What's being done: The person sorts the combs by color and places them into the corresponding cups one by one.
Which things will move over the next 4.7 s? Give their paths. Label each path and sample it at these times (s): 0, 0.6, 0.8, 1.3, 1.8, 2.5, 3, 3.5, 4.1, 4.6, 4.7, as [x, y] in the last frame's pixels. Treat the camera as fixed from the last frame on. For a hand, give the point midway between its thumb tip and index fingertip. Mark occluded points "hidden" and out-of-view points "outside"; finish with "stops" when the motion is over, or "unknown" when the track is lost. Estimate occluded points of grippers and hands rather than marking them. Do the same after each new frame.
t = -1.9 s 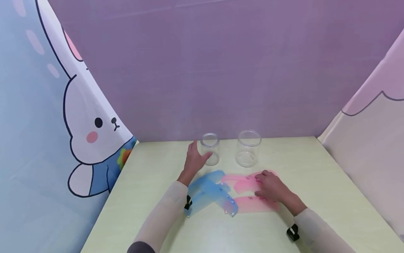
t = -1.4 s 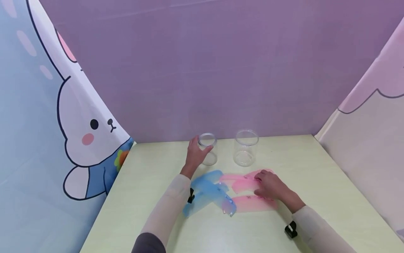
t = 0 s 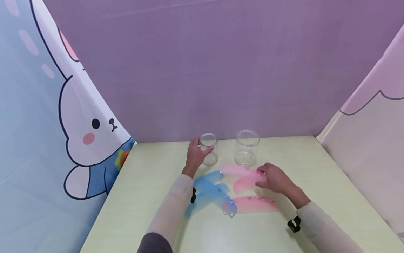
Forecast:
pink comb: [243, 173] [241, 158] [239, 154] [235, 147] [228, 141] [222, 136] [213, 142] stops
right hand: [256, 179] [254, 165] [252, 160] [246, 151] [238, 143] [230, 131] [231, 131] [244, 139] [259, 148] [262, 165] [263, 169]

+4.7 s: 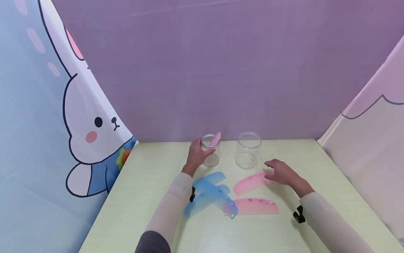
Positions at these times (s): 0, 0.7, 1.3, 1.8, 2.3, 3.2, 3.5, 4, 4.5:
pink comb: [254, 182] [253, 181] [253, 180] [254, 178] [255, 172] [253, 151] [251, 145] [245, 138] [235, 137]
right hand: [264, 171] [265, 180] [266, 180] [268, 178] [270, 172] [268, 153] [267, 148] [260, 141] [251, 138]

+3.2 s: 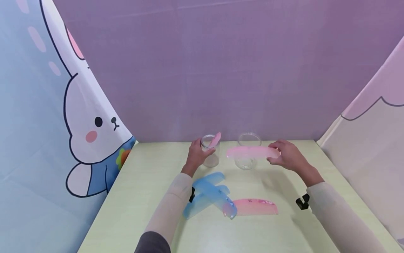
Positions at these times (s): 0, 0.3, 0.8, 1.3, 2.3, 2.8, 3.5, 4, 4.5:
pink comb: [253, 152] [252, 146] [246, 139] [236, 137] [225, 134] [214, 143] stops
right hand: [268, 154] [267, 148] [260, 142] [252, 139] [235, 127] [231, 132] [238, 144] [247, 158] [252, 173]

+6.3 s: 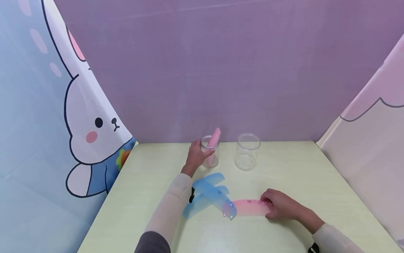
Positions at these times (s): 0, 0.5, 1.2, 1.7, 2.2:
pink comb: [250, 207] [250, 206] [260, 204] [270, 194] [266, 177]
right hand: [263, 209] [264, 207] [276, 204] [287, 196] [282, 181]

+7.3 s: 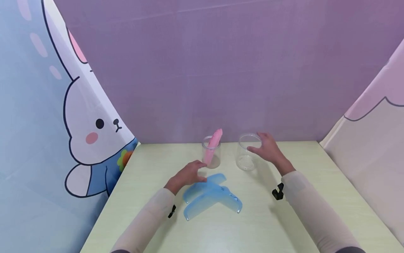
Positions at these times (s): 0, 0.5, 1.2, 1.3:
left hand: [205, 173] [206, 186] stops

